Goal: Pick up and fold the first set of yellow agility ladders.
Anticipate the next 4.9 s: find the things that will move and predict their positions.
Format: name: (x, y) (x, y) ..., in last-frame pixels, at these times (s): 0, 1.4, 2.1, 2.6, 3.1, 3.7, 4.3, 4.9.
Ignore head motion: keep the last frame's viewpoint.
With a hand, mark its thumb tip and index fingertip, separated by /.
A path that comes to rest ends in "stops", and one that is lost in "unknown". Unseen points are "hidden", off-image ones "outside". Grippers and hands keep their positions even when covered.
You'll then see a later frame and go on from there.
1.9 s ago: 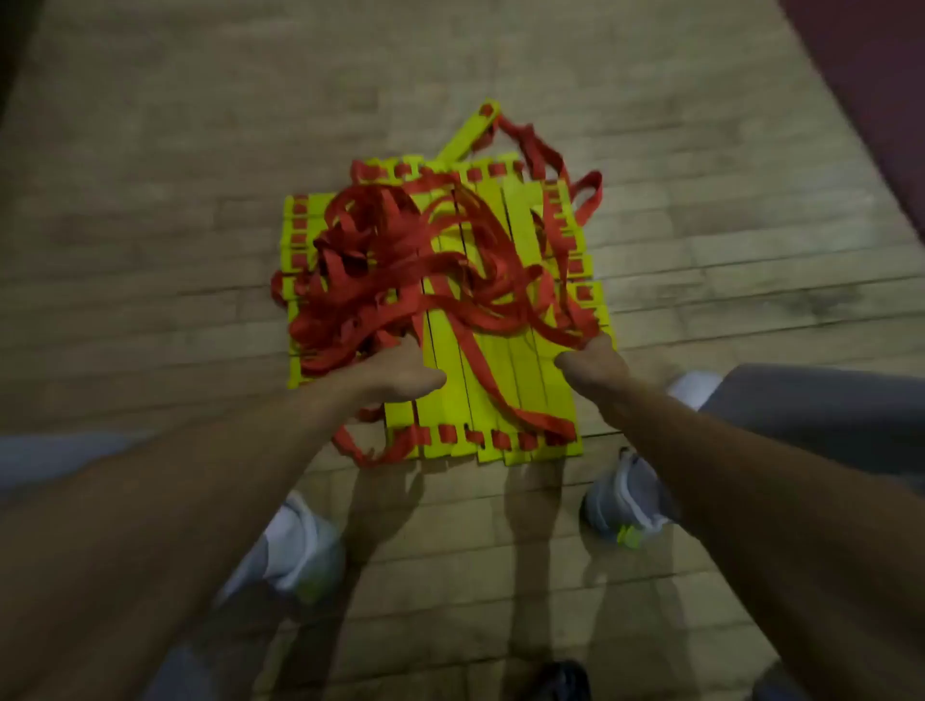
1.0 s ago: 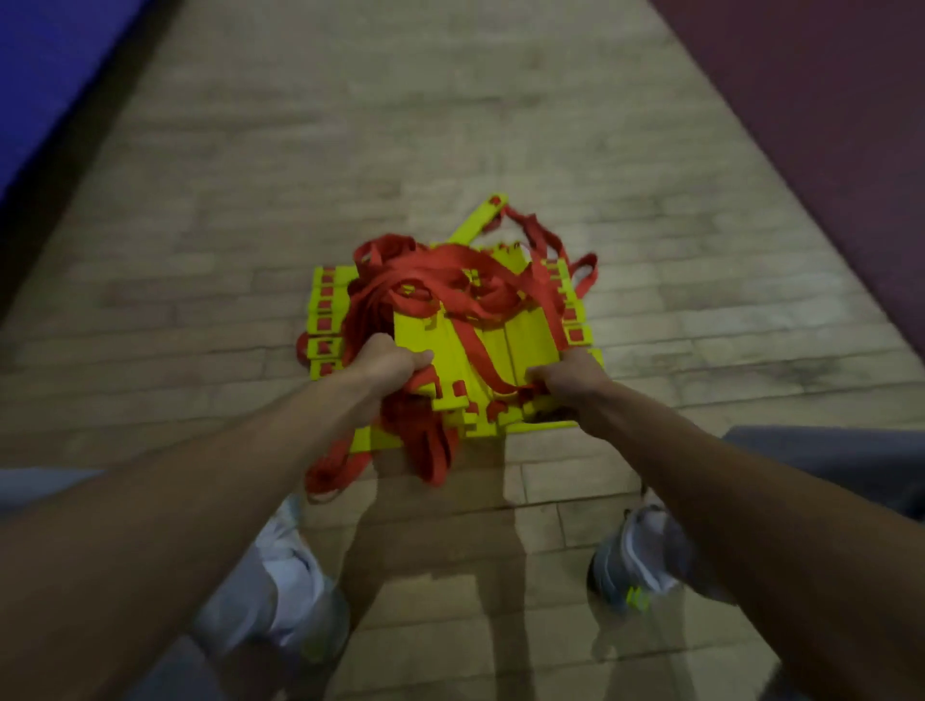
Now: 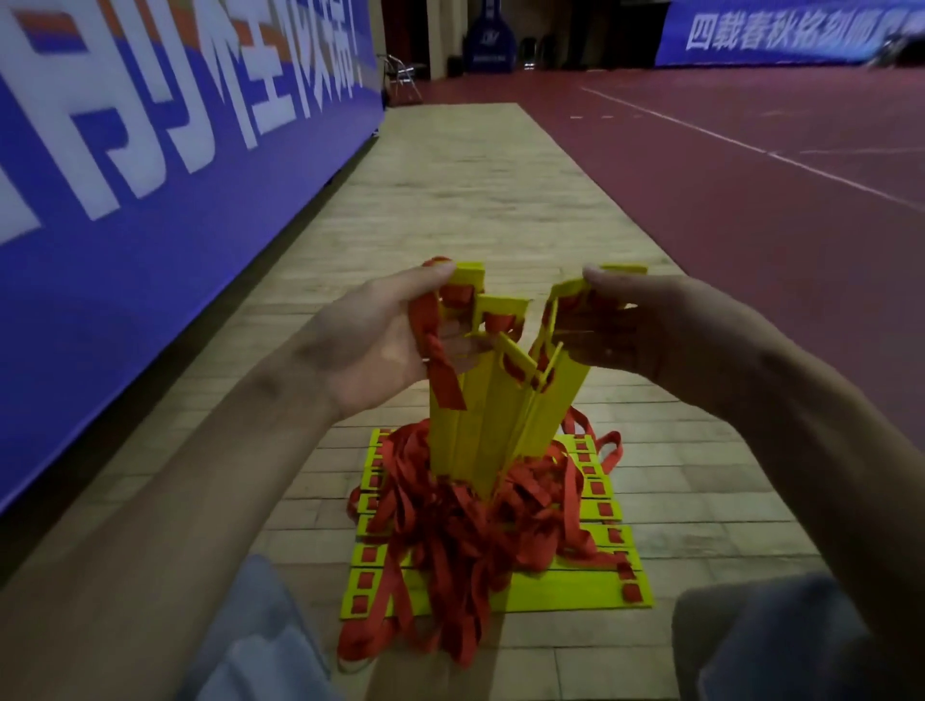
yellow agility ladder with red straps: (499, 387) (497, 440) (518, 444) (524, 511) (536, 520) (530, 528) (533, 530) (524, 531)
left hand: (463, 275)/(490, 293) (475, 370)/(497, 339) (465, 289)/(511, 324) (510, 391)/(522, 370) (526, 419)/(534, 375) (488, 405)/(511, 387) (540, 421)/(531, 396) (510, 400)/(524, 370)
right hand: (582, 278)/(553, 303) (527, 377)/(512, 327) (555, 335)/(533, 303) (549, 387)/(514, 341) (553, 387)/(524, 346) (550, 412)/(537, 375) (548, 415)/(535, 383) (534, 396)/(529, 375)

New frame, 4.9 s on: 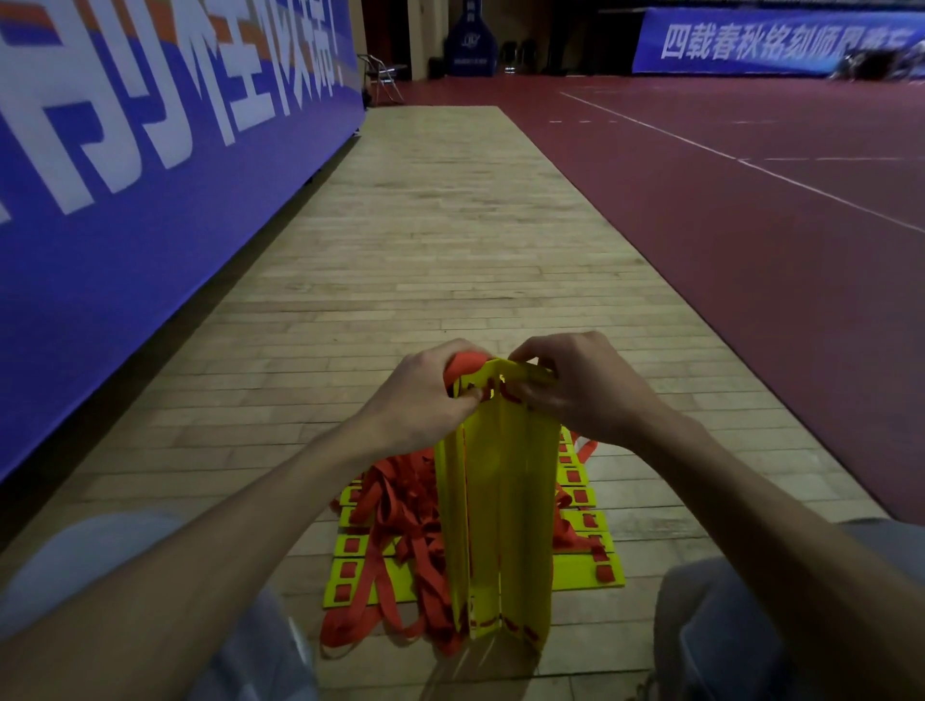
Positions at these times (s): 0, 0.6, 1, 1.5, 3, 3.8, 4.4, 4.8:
left hand: (484, 383)/(497, 355) (510, 412)/(491, 381) (500, 396)/(485, 382) (482, 396)/(498, 351) (492, 417)/(501, 337) (484, 407)/(493, 358) (472, 394)/(486, 358) (486, 399)/(494, 357)
right hand: (507, 378)/(502, 360) (494, 389)/(495, 373) (501, 392)/(492, 378) (491, 396)/(495, 377) (520, 402)/(495, 371) (522, 354)/(508, 356) (484, 411)/(512, 410) (493, 385)/(509, 388)

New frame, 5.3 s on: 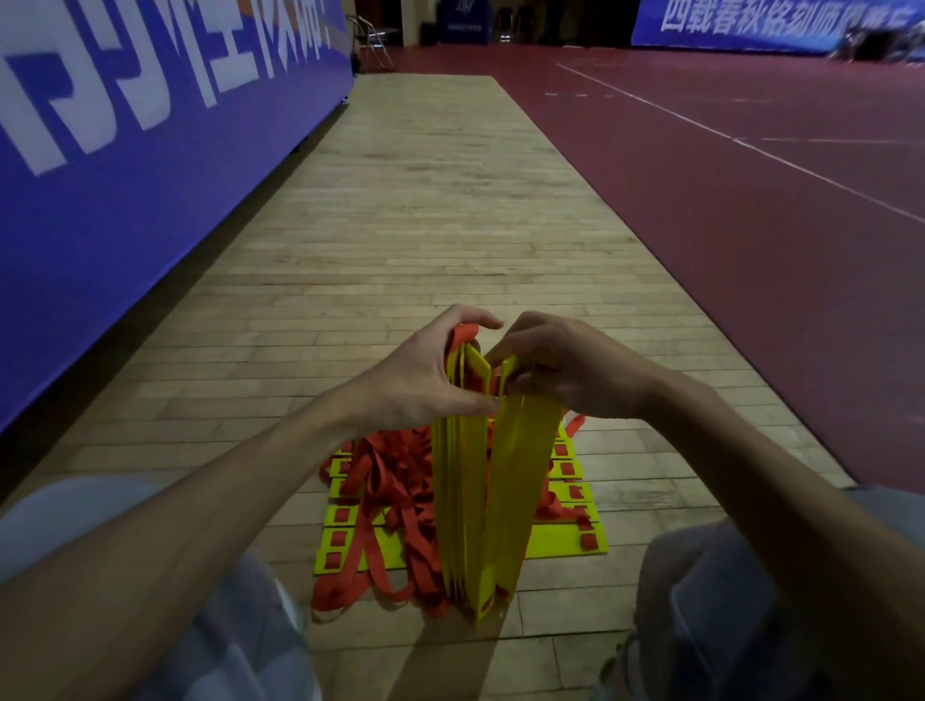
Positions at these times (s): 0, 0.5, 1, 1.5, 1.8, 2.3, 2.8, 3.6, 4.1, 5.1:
yellow agility ladder with red straps: (488, 484) (479, 477) (470, 479) (451, 447) (460, 401) (515, 358) (512, 287) (409, 241) (444, 246) (373, 263)
left hand: (499, 405)/(506, 321) (495, 397)/(503, 326) (499, 396)/(503, 325) (476, 353)/(480, 284) (479, 298)/(477, 203) (556, 380)/(518, 320) (521, 337)/(507, 362) (447, 244)/(439, 241) (496, 245)/(474, 245) (435, 261)/(420, 270)
right hand: (509, 386)/(479, 361) (498, 363)/(500, 351) (494, 398)/(483, 360) (484, 412)/(489, 399) (422, 418)/(456, 390) (500, 268)/(529, 300) (581, 189)/(552, 222) (422, 382)/(426, 359) (441, 387)/(464, 385) (446, 345)/(449, 409)

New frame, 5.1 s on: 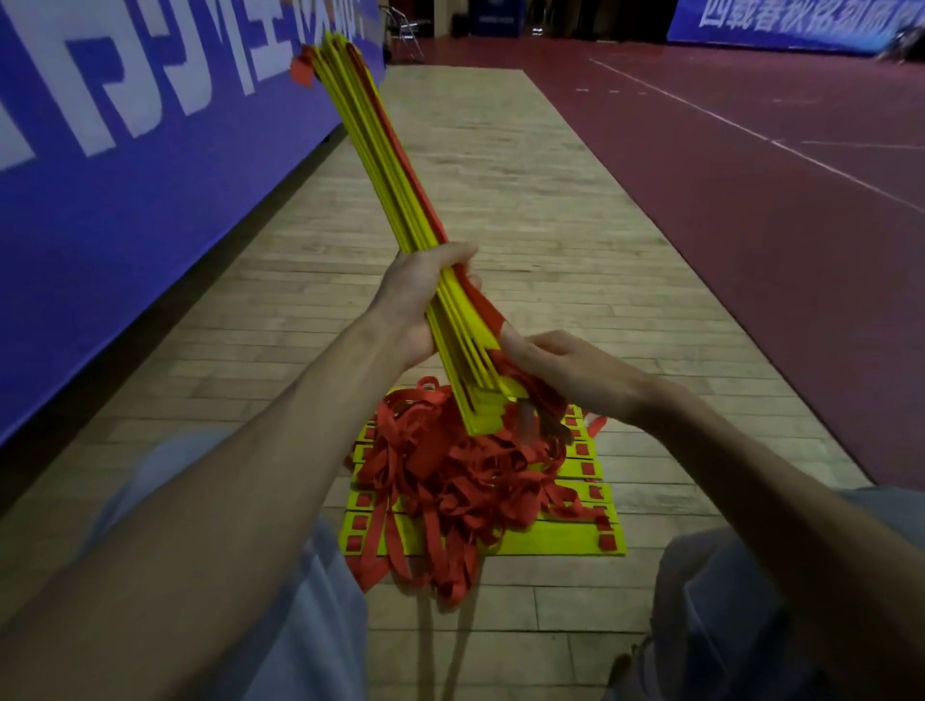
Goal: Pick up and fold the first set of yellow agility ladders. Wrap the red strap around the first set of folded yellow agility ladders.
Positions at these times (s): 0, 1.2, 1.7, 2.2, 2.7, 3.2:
yellow agility ladder with red straps: (422, 253) (511, 359) (554, 404) (520, 381) (506, 384) (557, 412)
right hand: (495, 337)/(490, 400) (500, 317)/(517, 296) (530, 278)/(555, 293) (565, 259)/(560, 268) (533, 269)/(592, 305) (569, 235)/(590, 252)

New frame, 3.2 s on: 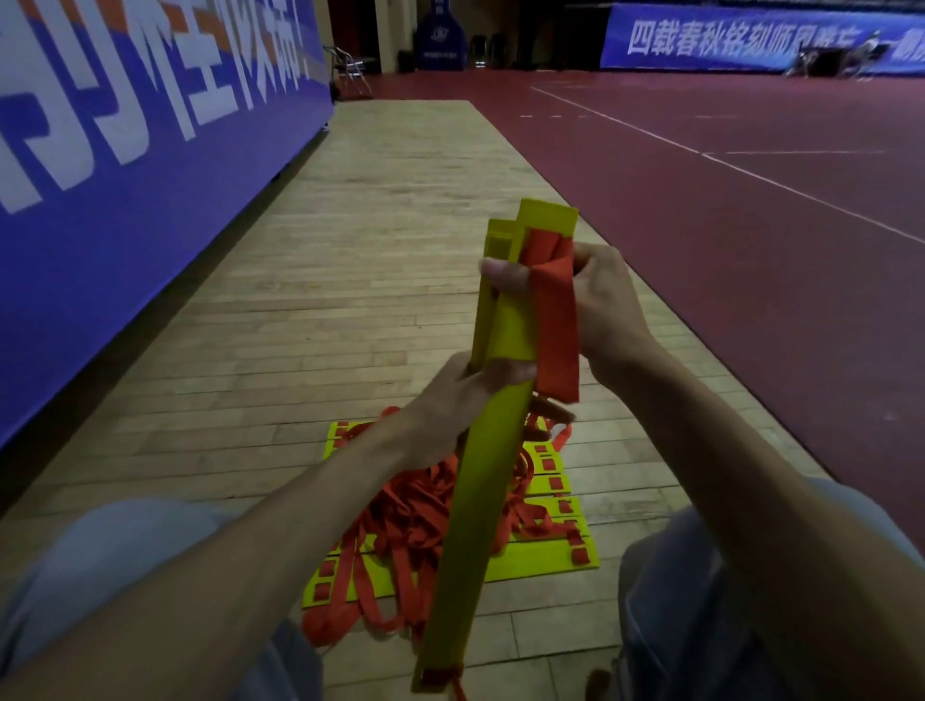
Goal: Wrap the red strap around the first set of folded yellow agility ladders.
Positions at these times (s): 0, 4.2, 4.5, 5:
yellow agility ladder with red straps: (488, 441) (468, 429) (457, 421) (430, 421)
left hand: (545, 373)/(553, 377) (545, 389)/(511, 346) (530, 383)/(511, 394) (472, 371)/(452, 326)
right hand: (479, 269)/(503, 282) (499, 257)/(515, 309) (499, 259)/(515, 316) (482, 322)/(477, 342)

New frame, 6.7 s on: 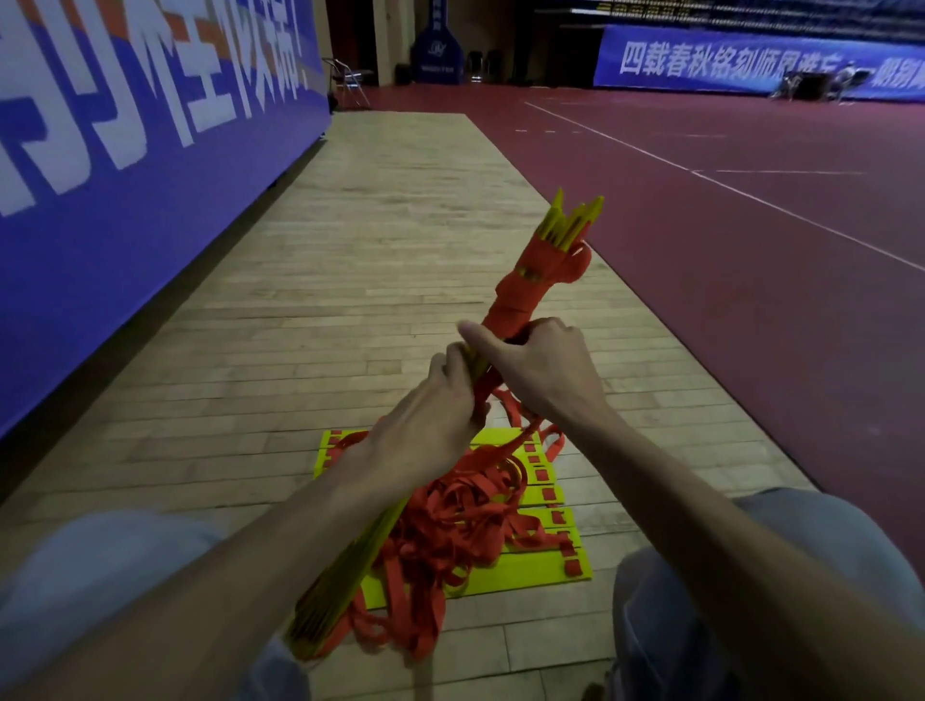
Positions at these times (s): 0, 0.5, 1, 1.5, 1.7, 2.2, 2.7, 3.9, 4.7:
yellow agility ladder with red straps: (441, 426) (465, 410) (430, 406) (451, 403) (472, 383) (464, 385) (455, 388) (457, 395) (473, 396)
left hand: (491, 396)/(468, 341) (519, 403)/(504, 396) (480, 367)/(446, 352) (488, 385)/(464, 305) (516, 375)/(477, 312) (508, 370)/(503, 378) (498, 343)/(493, 363) (510, 392)/(501, 385) (521, 395)/(492, 332)
right hand: (459, 318)/(494, 371) (512, 259)/(526, 311) (499, 337)/(502, 341) (473, 313)/(486, 348) (499, 280)/(499, 316) (502, 303)/(500, 318) (529, 297)/(516, 318) (497, 328)/(507, 341) (487, 291)/(502, 339)

